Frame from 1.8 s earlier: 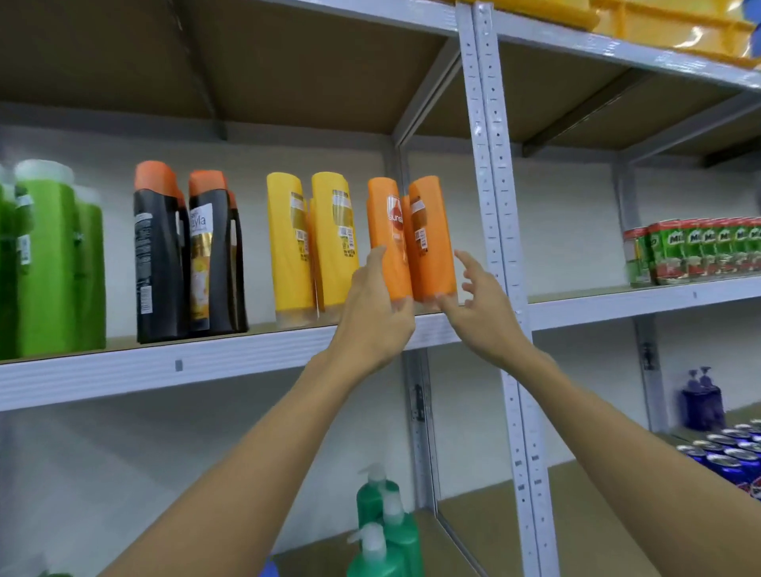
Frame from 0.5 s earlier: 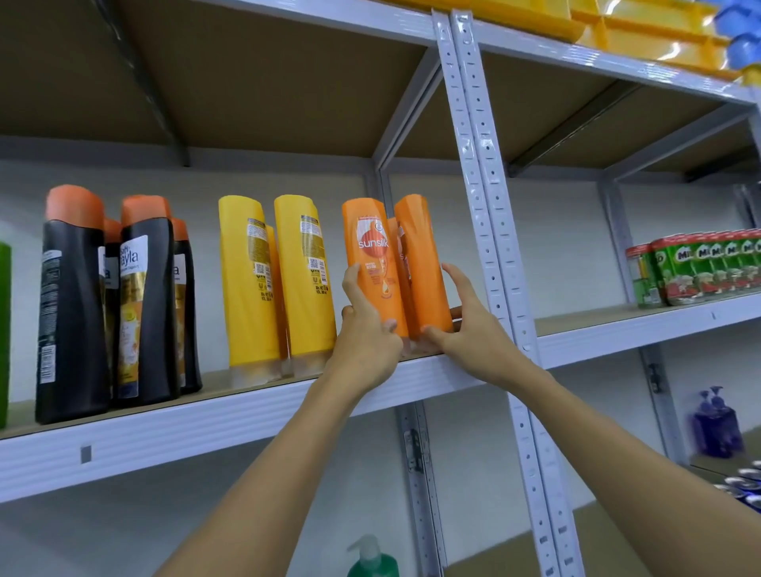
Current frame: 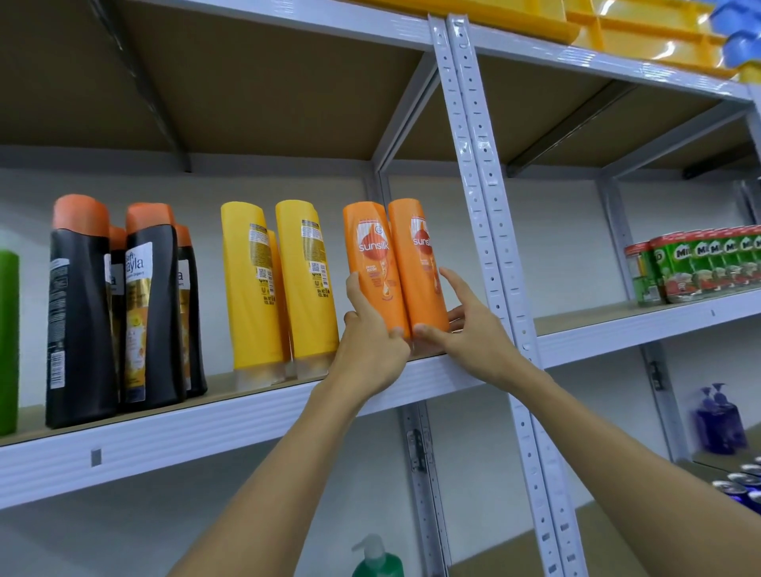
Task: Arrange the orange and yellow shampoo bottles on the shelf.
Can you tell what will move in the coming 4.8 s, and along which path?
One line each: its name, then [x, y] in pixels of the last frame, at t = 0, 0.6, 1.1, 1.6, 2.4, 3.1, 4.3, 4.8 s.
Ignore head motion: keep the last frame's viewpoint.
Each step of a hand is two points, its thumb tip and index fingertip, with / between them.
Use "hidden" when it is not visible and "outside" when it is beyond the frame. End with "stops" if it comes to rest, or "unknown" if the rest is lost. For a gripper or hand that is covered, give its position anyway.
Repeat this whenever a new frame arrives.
left hand: [403, 328]/[356, 270] [410, 339]/[361, 272] [414, 339]/[365, 272] [411, 335]/[362, 274] [418, 335]/[362, 272] [419, 338]/[363, 272] [334, 321]/[321, 251] [260, 311]/[222, 243]
right hand: [412, 323]/[441, 266] [417, 333]/[438, 269] [423, 332]/[438, 263] [423, 336]/[439, 266] [424, 338]/[437, 264] [425, 338]/[438, 265] [388, 292]/[404, 240] [304, 300]/[322, 242]

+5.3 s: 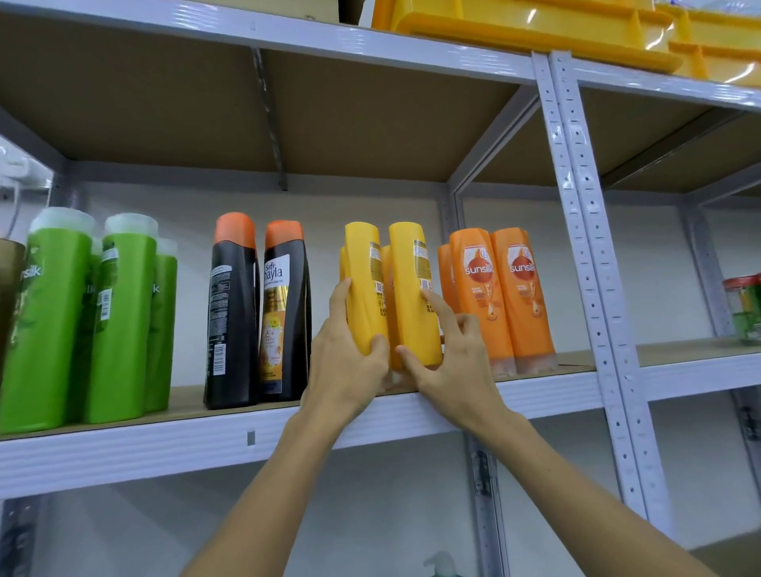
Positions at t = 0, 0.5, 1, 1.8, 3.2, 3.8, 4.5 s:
left hand: [383, 330]/[347, 274] [391, 335]/[347, 274] [396, 331]/[347, 276] [396, 352]/[357, 284] [399, 365]/[351, 296] [403, 367]/[350, 298] [401, 371]/[350, 297]
right hand: [401, 344]/[430, 287] [414, 340]/[440, 286] [425, 341]/[444, 289] [418, 355]/[439, 288] [413, 367]/[436, 294] [404, 370]/[436, 292] [402, 369]/[436, 291]

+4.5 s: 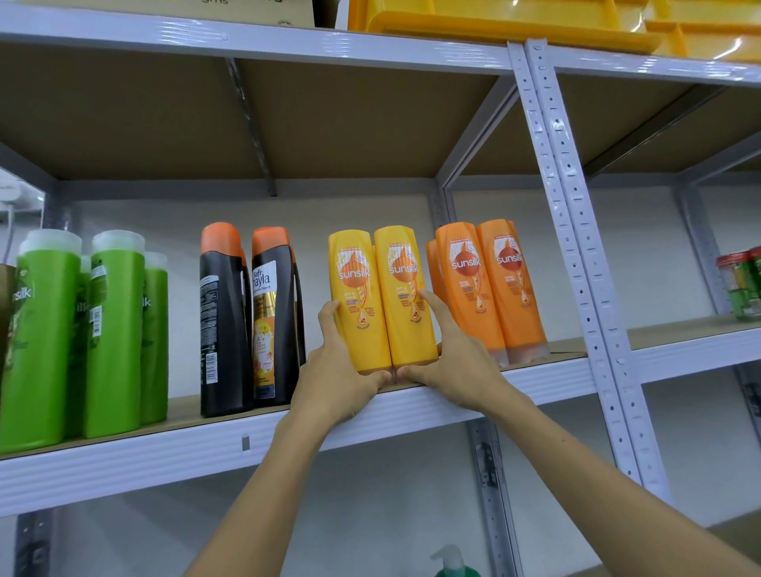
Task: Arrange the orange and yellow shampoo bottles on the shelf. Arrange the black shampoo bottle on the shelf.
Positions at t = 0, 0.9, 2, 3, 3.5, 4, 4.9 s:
left hand: [392, 368]/[338, 299] [392, 368]/[338, 293] [225, 340]/[199, 288] [228, 365]/[195, 297] [232, 366]/[184, 296] [225, 363]/[200, 300] [245, 375]/[198, 304]
right hand: [394, 366]/[423, 287] [399, 363]/[422, 290] [254, 337]/[281, 277] [280, 350]/[290, 292] [277, 358]/[295, 294] [276, 357]/[297, 295] [267, 378]/[297, 294]

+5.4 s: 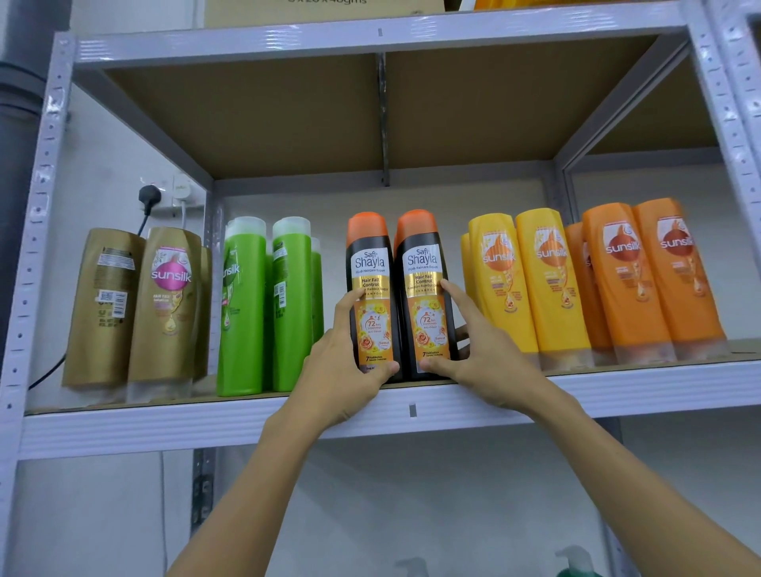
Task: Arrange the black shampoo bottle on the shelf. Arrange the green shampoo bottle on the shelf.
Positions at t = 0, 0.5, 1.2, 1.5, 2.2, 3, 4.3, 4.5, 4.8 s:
left hand: [395, 363]/[362, 287] [395, 363]/[360, 287] [390, 361]/[361, 293] [358, 348]/[345, 306] [240, 333]/[222, 293] [249, 344]/[227, 300] [251, 354]/[222, 302] [257, 353]/[225, 301] [256, 361]/[225, 304]
right hand: [419, 361]/[441, 278] [419, 361]/[440, 278] [418, 356]/[439, 282] [415, 331]/[437, 281] [271, 323]/[304, 270] [275, 332]/[310, 267] [277, 351]/[304, 279] stops

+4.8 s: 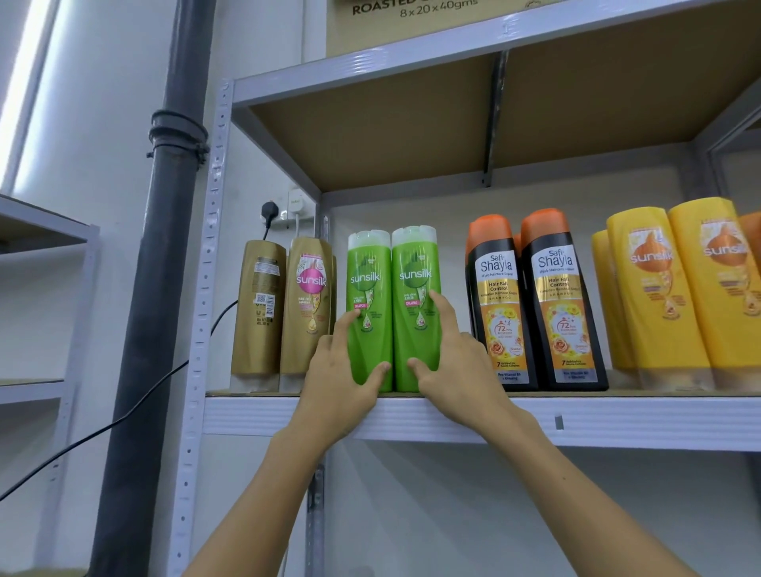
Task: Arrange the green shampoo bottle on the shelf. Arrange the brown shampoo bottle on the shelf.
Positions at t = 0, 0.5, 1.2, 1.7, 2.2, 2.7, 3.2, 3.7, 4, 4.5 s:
left hand: [386, 362]/[358, 306] [385, 361]/[358, 307] [383, 361]/[357, 309] [382, 363]/[356, 310] [380, 362]/[355, 311] [381, 362]/[354, 310] [331, 350]/[319, 318] [268, 340]/[243, 303] [269, 349]/[245, 307] [261, 352]/[238, 311]
right hand: [409, 355]/[437, 283] [407, 364]/[435, 286] [406, 366]/[433, 287] [401, 367]/[431, 287] [402, 367]/[432, 287] [400, 365]/[432, 286] [388, 342]/[416, 285] [290, 341]/[309, 283] [290, 356]/[299, 299] [284, 354]/[292, 299]

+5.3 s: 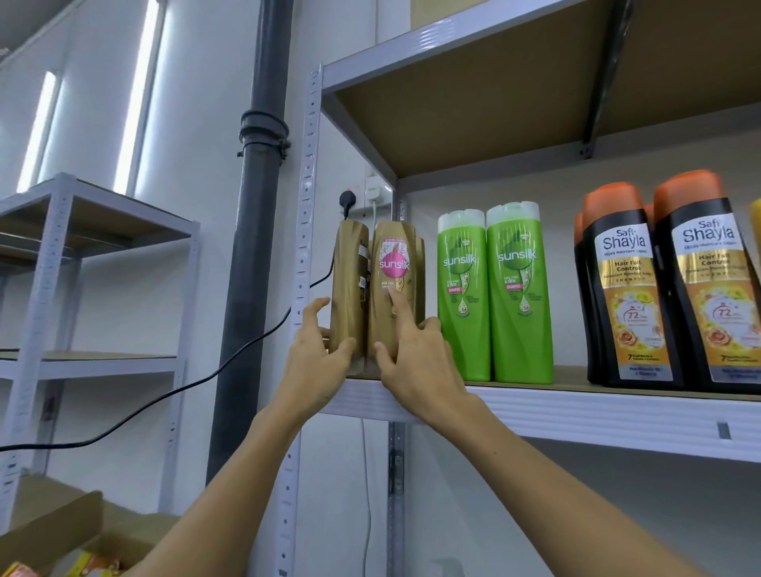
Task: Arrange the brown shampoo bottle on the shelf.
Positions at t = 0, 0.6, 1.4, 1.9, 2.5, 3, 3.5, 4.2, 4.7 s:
left hand: [350, 334]/[331, 293] [355, 329]/[339, 288] [356, 336]/[331, 293] [358, 336]/[332, 297] [355, 336]/[333, 299] [353, 340]/[334, 300] [352, 340]/[332, 302] [351, 339]/[332, 302] [350, 344]/[334, 310]

